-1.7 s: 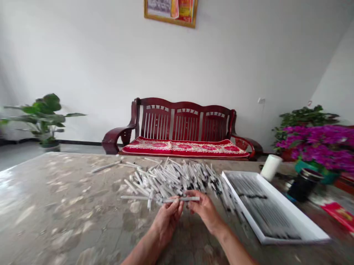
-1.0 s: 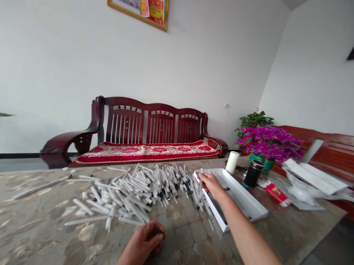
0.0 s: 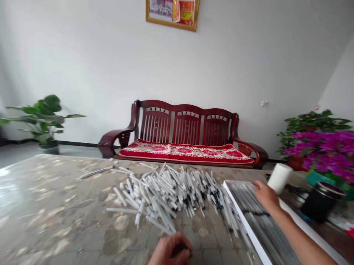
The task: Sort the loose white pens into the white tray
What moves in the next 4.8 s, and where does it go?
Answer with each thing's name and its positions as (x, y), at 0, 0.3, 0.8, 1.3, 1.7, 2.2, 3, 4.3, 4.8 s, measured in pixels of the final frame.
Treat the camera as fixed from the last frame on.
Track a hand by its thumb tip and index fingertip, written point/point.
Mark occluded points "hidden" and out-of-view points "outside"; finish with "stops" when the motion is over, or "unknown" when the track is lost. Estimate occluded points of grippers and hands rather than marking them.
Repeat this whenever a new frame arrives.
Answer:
right hand: (253, 186)/(249, 183) (196, 204)/(191, 192) (194, 210)/(193, 199) (201, 207)/(200, 199) (194, 216)/(194, 203) (201, 220)/(191, 208) (200, 207)/(198, 204) (205, 220)/(197, 219) (204, 225)/(197, 223)

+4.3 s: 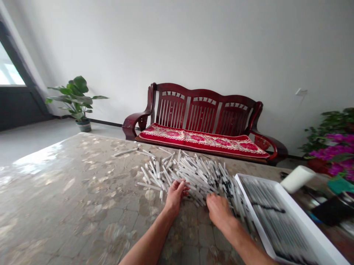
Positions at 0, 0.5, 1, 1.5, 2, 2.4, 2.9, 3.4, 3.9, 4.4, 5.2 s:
thin black-tipped pen refill: hidden hidden (219, 185) (207, 186) (207, 187) (219, 187) hidden hidden hidden hidden hidden
right hand: (216, 204)/(209, 202) (215, 208)/(209, 205) (215, 191)/(214, 193) (212, 187)/(211, 187) (205, 188)/(205, 187) (216, 189)/(214, 187) (193, 199)/(189, 199) (201, 186)/(199, 185) (200, 187)/(199, 186) stops

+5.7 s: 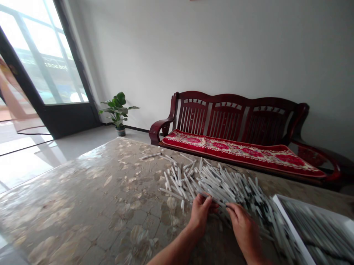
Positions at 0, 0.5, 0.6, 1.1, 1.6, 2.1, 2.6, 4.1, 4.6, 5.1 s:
translucent white pen: (215, 201) (215, 202) (216, 201) (218, 202) (219, 203) (217, 202) (219, 204) (208, 196) (211, 199) (212, 203)
left hand: (213, 195)/(210, 198) (213, 197)/(210, 198) (214, 197)/(211, 198) (215, 198)/(213, 200) (216, 198)/(213, 201) (215, 198)/(213, 201) (218, 201)/(214, 202) (208, 194)/(204, 195) (212, 198)/(208, 197) (215, 203)/(211, 203)
right hand: (227, 208)/(225, 206) (227, 207)/(226, 208) (228, 207)/(226, 210) (229, 206)/(226, 213) (231, 207)/(228, 215) (229, 207)/(227, 213) (233, 204)/(228, 215) (230, 209)/(226, 206) (229, 211)/(225, 207) (227, 215)/(224, 215)

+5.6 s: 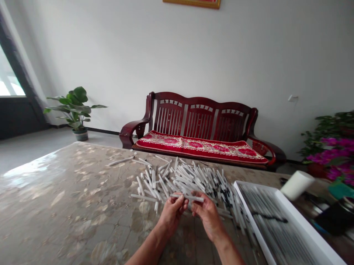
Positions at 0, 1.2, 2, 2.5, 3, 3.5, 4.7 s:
translucent white pen: (188, 197) (273, 229) hidden hidden hidden hidden hidden
translucent white pen: hidden hidden hidden (185, 204) (168, 197) (166, 192) (181, 194)
left hand: (185, 197)/(183, 197) (184, 199)/(182, 201) (190, 206)/(190, 214) (189, 201)/(191, 211) (174, 189)/(174, 192) (172, 188)/(171, 191) (178, 198)/(182, 194)
right hand: (192, 203)/(191, 195) (269, 221)/(274, 229) (220, 209)/(214, 207) (212, 196)/(206, 191) (198, 177)/(198, 177) (205, 184)/(203, 185) (218, 199)/(215, 200)

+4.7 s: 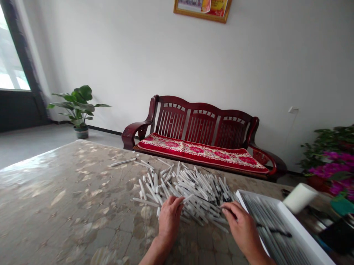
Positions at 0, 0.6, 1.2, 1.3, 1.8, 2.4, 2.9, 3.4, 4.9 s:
translucent white pen: (184, 200) (189, 203) (208, 236) (208, 234) (196, 217) (182, 204) (185, 202) (188, 203) (191, 207)
left hand: (182, 204)/(185, 200) (183, 206)/(189, 202) (203, 234)/(210, 233) (202, 232)/(209, 227) (194, 207)/(194, 212) (186, 200)/(183, 203) (186, 199)/(184, 204) (188, 200)/(184, 203) (191, 204)/(188, 207)
right hand: (224, 208)/(221, 209) (230, 212)/(226, 213) (218, 246)/(211, 240) (219, 242)/(212, 238) (203, 223)/(199, 220) (226, 208)/(227, 203) (220, 211)/(217, 210) (200, 210)/(200, 209) (203, 207)/(201, 214)

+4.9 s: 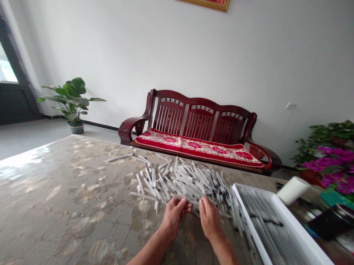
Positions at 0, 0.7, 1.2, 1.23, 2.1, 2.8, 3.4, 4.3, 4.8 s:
translucent white pen: (188, 200) (188, 200) (189, 201) (190, 202) (193, 224) hidden hidden hidden hidden
translucent white pen with black tip: hidden hidden hidden hidden hidden (168, 197) (170, 218) (173, 217) (174, 216)
left hand: (188, 197)/(185, 200) (188, 197)/(185, 201) (188, 198)/(186, 202) (188, 198)/(186, 202) (197, 211)/(195, 222) (175, 195)/(172, 197) (171, 219)/(166, 218) (172, 219)/(168, 219) (174, 219)/(170, 219)
right hand: (200, 200)/(198, 207) (199, 201)/(197, 210) (198, 200)/(198, 214) (199, 200)/(198, 213) (203, 197)/(203, 207) (222, 198)/(217, 195) (191, 216)/(191, 214) (191, 217)/(190, 215) (188, 220)/(187, 216)

